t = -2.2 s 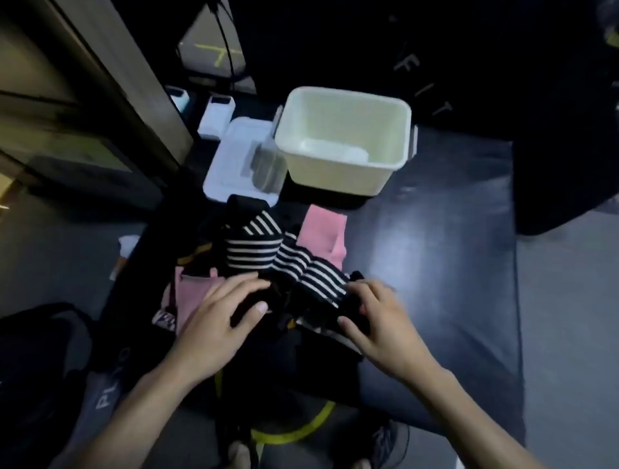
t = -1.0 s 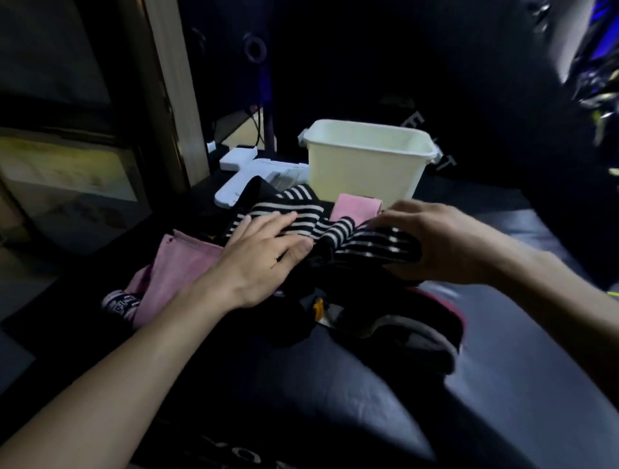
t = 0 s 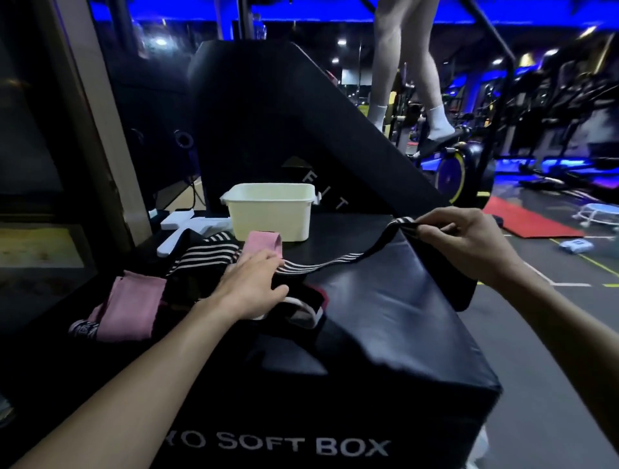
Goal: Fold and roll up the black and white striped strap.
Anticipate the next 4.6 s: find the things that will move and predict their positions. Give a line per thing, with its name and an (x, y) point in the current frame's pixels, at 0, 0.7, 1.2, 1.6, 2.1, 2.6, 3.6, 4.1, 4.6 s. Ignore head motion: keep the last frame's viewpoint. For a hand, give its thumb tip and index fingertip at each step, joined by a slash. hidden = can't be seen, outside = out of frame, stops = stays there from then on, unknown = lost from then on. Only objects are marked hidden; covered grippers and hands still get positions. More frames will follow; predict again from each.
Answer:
black and white striped strap: (343, 258) (335, 308) (380, 207) (361, 263) (359, 276) (359, 286) (343, 295) stops
left hand: (287, 285)/(284, 261) (324, 272)/(329, 255) (378, 185)/(376, 159) (353, 270)/(348, 264) (349, 305)/(359, 306) (365, 361)/(362, 353) (346, 380)/(350, 359) (339, 365)/(348, 362) (341, 363)/(350, 362)
right hand: (417, 230)/(412, 231) (384, 341)/(373, 316) (386, 240)/(393, 230) (362, 294)/(377, 291) (358, 332)/(355, 323) (365, 352)/(361, 340) (350, 367)/(352, 366) (352, 382)/(355, 377) (358, 380)/(359, 381)

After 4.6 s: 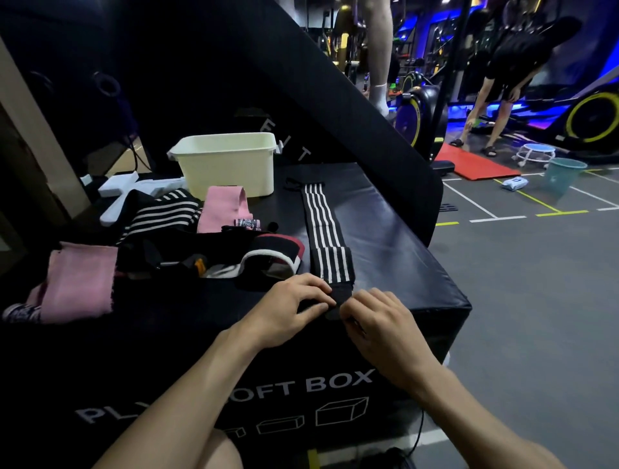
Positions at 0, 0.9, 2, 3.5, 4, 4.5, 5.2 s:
black and white striped strap: (327, 237) (315, 224) stops
black and white striped strap: (162, 215) (168, 214) (238, 123) (328, 214) (322, 200) (328, 219) (328, 223)
left hand: (326, 305)/(334, 303) (147, 243)/(153, 213) (235, 66)/(240, 66) (288, 203)/(294, 169) (302, 203)/(313, 197) (302, 214)/(310, 202) (314, 215)/(324, 232)
right hand: (346, 318)/(346, 319) (311, 236)/(335, 249) (269, 103)/(258, 87) (361, 176)/(364, 177) (339, 162)/(327, 154) (329, 173)/(326, 165) (348, 152)/(344, 151)

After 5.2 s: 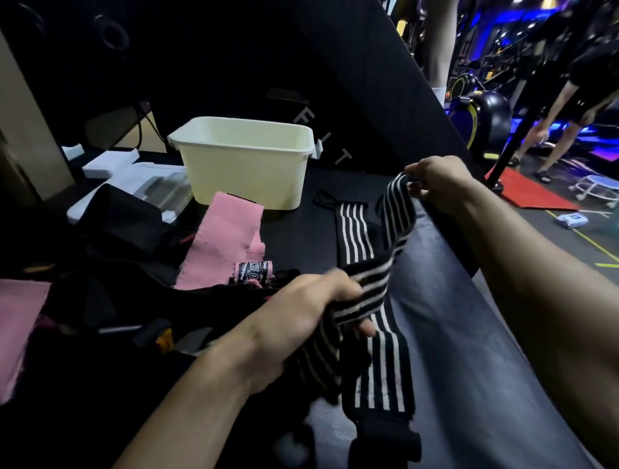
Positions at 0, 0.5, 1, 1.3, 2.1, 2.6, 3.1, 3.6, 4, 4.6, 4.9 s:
black and white striped strap: (372, 280) (345, 282) (361, 289) (361, 283) (367, 283) (378, 302) (368, 329) (368, 330) (371, 339) (395, 379) (396, 371)
left hand: (369, 305)/(380, 331) (354, 293)/(341, 312) (364, 301)/(354, 316) (366, 303)/(359, 314) (375, 309)/(371, 318) (376, 337)/(371, 310) (318, 451)/(335, 410) (401, 460)/(399, 414) outside outside outside/(400, 429)
right hand: (415, 175)/(408, 172) (345, 212)/(338, 205) (334, 234)/(360, 232) (353, 207)/(359, 214) (373, 225)/(377, 206) (403, 396)/(388, 371) (384, 382)/(390, 347) (438, 359)/(430, 333) (419, 417)/(418, 391) outside outside

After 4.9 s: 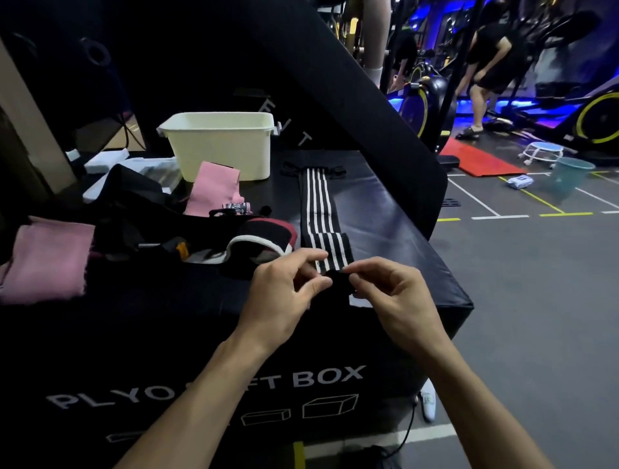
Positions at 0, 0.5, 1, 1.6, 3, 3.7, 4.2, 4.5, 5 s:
left hand: (329, 280)/(328, 256) (323, 271)/(321, 271) (315, 283)/(318, 272) (326, 290)/(323, 282) (330, 288)/(326, 283) (342, 243)/(342, 251) (350, 237)/(344, 218) (352, 228)/(343, 212) (347, 216)/(330, 205)
right hand: (352, 279)/(345, 273) (348, 286)/(348, 271) (337, 289)/(334, 278) (340, 292)/(340, 284) (349, 295)/(346, 285) (363, 280)/(363, 284) (349, 284)/(351, 292) stops

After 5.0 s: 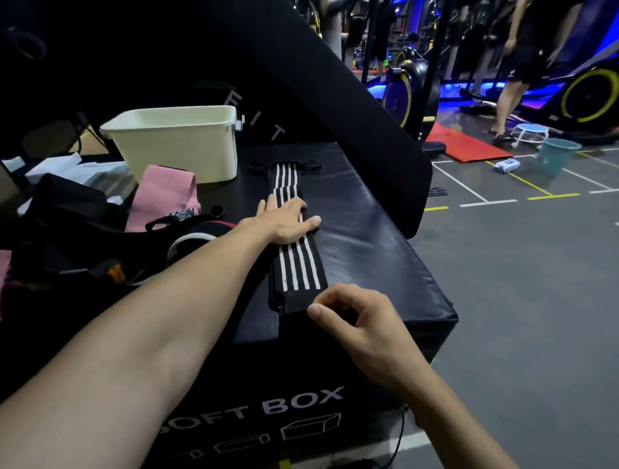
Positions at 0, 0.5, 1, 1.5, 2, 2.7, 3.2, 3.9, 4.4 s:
black and white striped strap: (293, 237) (295, 236) (291, 231) (278, 244) (277, 241) (280, 238) (279, 238) (278, 239) (276, 243)
left hand: (318, 219)/(301, 206) (316, 203)/(296, 190) (318, 231)/(316, 234) (289, 344)/(289, 328) (268, 286)/(267, 290) (298, 279)/(269, 292) (270, 277)/(264, 295) (276, 277)/(265, 282) (287, 319)/(289, 307)
right hand: (311, 307)/(313, 314) (314, 303)/(318, 313) (311, 310)/(315, 317) (305, 331)/(306, 334) (306, 335)/(307, 330) (306, 334)/(308, 329) (307, 331)/(308, 327) (311, 325)/(313, 322) (315, 314)/(317, 321)

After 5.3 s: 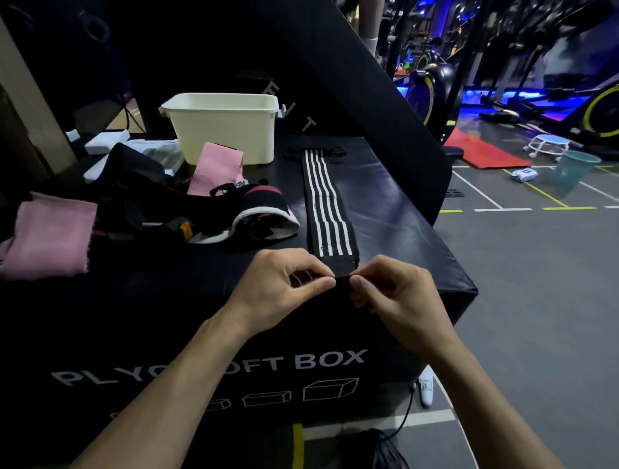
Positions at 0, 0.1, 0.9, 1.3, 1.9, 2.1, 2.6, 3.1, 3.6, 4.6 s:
left hand: (332, 282)/(331, 276) (332, 283)/(331, 281) (341, 287)/(319, 294) (335, 298)/(330, 296) (331, 298)/(327, 293) (333, 292)/(326, 290) (339, 276)/(326, 280) (338, 289)/(327, 284) (338, 268)/(320, 280) (338, 265)/(336, 270)
right hand: (353, 279)/(355, 284) (352, 283)/(353, 286) (350, 296)/(359, 305) (350, 296)/(359, 305) (342, 297)/(352, 295) (342, 294)/(350, 292) (337, 281)/(358, 291) (343, 294)/(351, 283) (343, 269)/(358, 279) (339, 285)/(345, 269)

